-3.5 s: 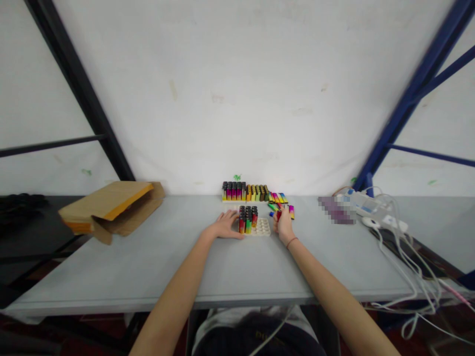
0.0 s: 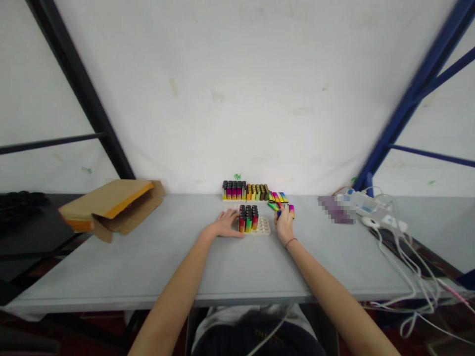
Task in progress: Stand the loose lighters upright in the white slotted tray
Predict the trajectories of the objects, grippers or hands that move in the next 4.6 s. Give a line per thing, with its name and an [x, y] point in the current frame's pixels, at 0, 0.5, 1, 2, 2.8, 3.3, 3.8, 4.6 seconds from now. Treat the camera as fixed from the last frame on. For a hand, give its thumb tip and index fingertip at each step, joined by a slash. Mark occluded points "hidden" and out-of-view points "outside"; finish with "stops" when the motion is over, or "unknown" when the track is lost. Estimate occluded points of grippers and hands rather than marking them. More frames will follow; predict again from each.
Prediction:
blue and yellow lighter: hidden [281, 213] [284, 212] [265, 221] [255, 225] stops

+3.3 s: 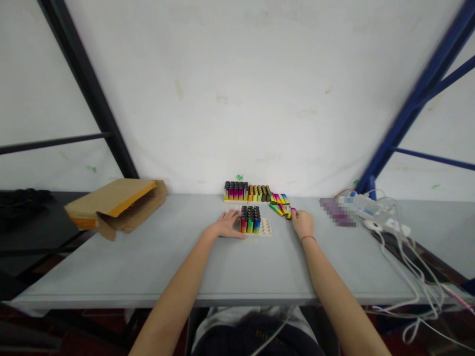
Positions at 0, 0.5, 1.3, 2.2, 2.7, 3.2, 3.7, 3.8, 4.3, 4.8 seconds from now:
purple and yellow lighter: [294, 212] [298, 209] [288, 215] [285, 216] [284, 216] [274, 214] [263, 216] stops
right hand: [293, 211]/[293, 217] [298, 208]/[295, 206] [289, 204]/[287, 217] [287, 210]/[285, 219] [286, 208]/[283, 218] [275, 206]/[272, 208] [267, 212]/[263, 209] [267, 212]/[262, 209] [264, 211]/[258, 210] [282, 210]/[279, 204]

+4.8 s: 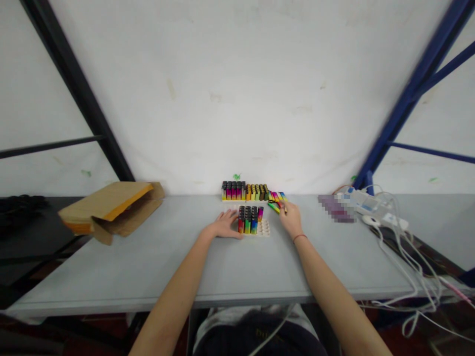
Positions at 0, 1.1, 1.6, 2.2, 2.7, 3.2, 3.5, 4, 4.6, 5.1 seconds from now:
orange and yellow lighter: [284, 210] [287, 207] [284, 210] [280, 213] [281, 214] [279, 215] [275, 215] [263, 218] [261, 217] [259, 216]
right hand: [280, 208]/[277, 202] [282, 203]/[284, 212] unknown

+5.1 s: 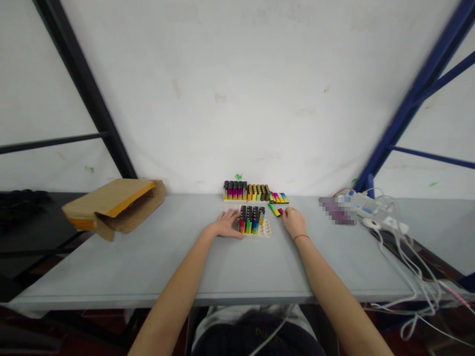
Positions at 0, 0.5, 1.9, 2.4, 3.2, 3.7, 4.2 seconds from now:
red and yellow lighter: [282, 212] [282, 209] hidden [282, 215] [274, 219] [260, 217] [258, 217]
right hand: [285, 212]/[284, 215] [280, 211]/[278, 205] unknown

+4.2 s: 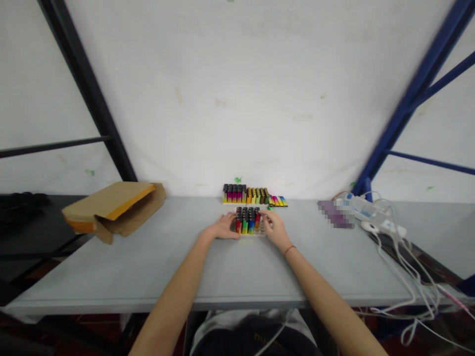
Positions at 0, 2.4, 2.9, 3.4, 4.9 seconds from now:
green and yellow lighter: [269, 209] hidden hidden hidden [258, 225]

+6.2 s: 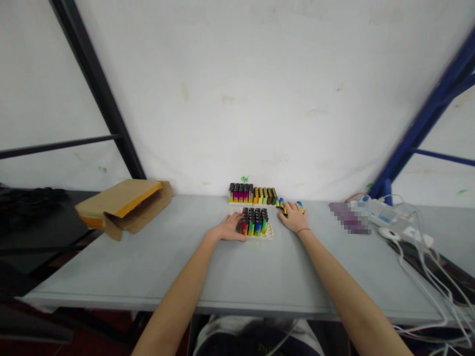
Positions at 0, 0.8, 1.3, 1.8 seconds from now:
blue and yellow lighter: [301, 206] [302, 214] [301, 213] [289, 206]
right hand: [279, 212]/[281, 202] [280, 224]/[277, 216] [301, 213]/[301, 215] [285, 205]/[286, 209]

